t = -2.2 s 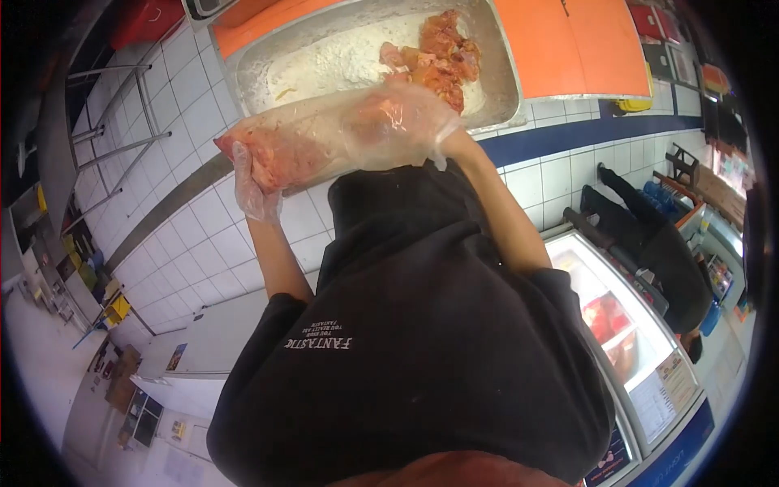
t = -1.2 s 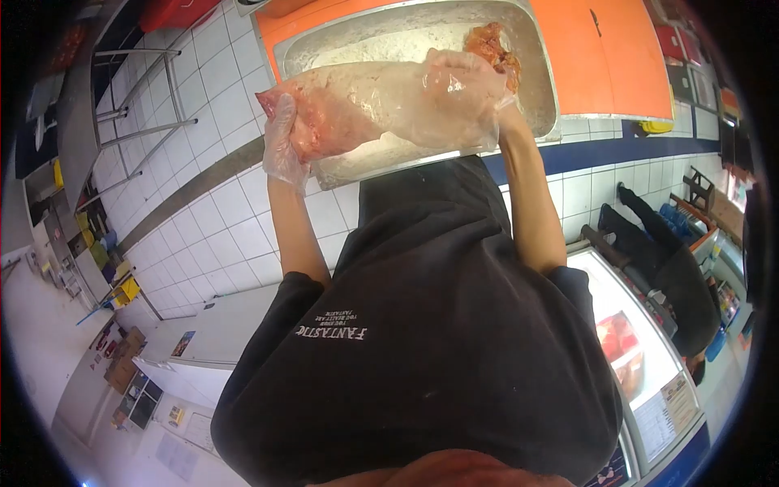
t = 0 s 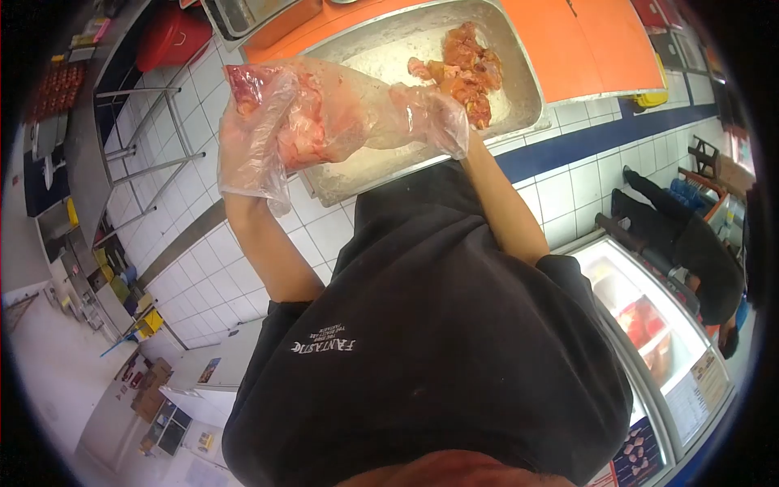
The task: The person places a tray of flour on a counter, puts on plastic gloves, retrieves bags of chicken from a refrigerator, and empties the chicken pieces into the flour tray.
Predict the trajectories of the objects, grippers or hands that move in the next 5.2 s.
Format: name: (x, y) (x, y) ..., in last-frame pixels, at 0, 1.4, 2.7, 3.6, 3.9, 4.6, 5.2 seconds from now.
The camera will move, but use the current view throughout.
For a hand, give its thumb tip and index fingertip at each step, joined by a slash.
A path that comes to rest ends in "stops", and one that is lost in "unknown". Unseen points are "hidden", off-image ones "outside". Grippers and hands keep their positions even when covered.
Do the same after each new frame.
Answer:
clear plastic bag of chicken: (326, 112) (305, 96) (322, 95) (360, 96) (365, 98) (386, 98) (372, 112)
left hand: (285, 80)/(277, 74) (207, 108)/(226, 93) (230, 97)/(248, 85) (308, 74)/(313, 71) (317, 81)/(330, 75) (390, 107)/(372, 82) (333, 95)/(339, 96)
right hand: (426, 91)/(396, 92) (424, 47)/(418, 41) (379, 95)/(362, 89) (393, 95)/(381, 80) (390, 108)/(380, 93) (411, 110)/(409, 93) (435, 109)/(429, 104)

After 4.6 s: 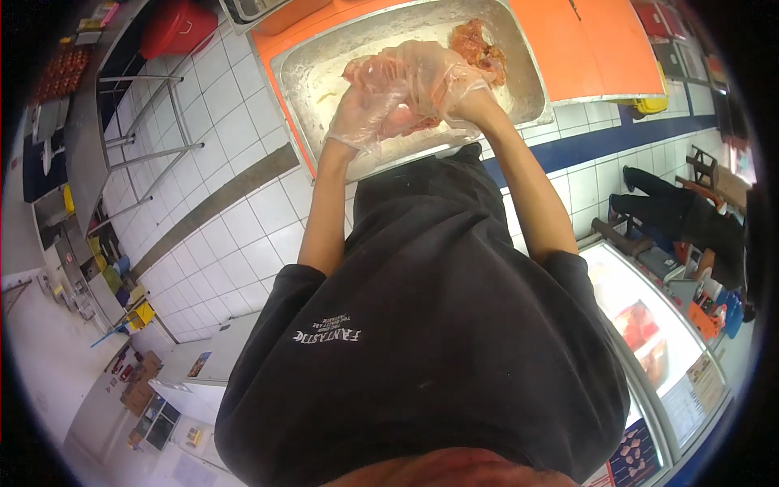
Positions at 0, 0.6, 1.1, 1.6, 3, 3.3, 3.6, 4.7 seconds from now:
clear plastic bag of chicken: (396, 80) (382, 93) (384, 114) (382, 95) (277, 113) (277, 116) (278, 116) (280, 127)
pink raw chicken piece: hidden (419, 98) (409, 113) (409, 101) (397, 108) (391, 130) stops
pale pink raw chicken piece: hidden hidden hidden hidden (410, 81) (410, 84) (395, 95) (381, 108)
left hand: (400, 87)/(382, 64) (343, 75)/(348, 78) (345, 75)/(348, 83) (330, 78)/(335, 65) (294, 123)/(305, 104) (287, 122)/(288, 104) (286, 127)/(292, 110) (285, 140)/(287, 116)
right hand: (420, 93)/(418, 78) (444, 92)/(438, 88) (407, 110)/(402, 104) (413, 105)/(411, 106) (402, 108)/(409, 98) (411, 95)/(425, 96) (403, 99)/(407, 95) (440, 96)/(445, 85)

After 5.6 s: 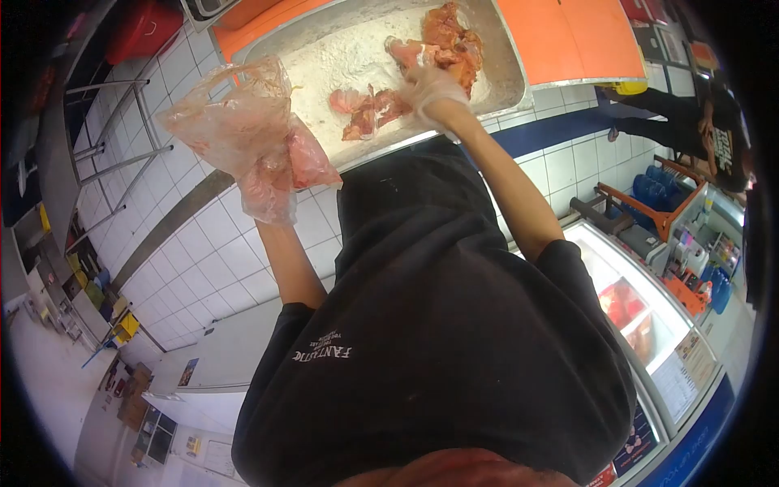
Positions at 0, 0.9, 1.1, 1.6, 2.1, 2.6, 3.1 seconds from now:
right hand: (402, 83)/(412, 79) (392, 108)/(399, 100) (388, 119)/(395, 109) (442, 90)/(449, 79) (436, 73)/(439, 67) (415, 101)/(416, 97) (403, 96)/(397, 87)

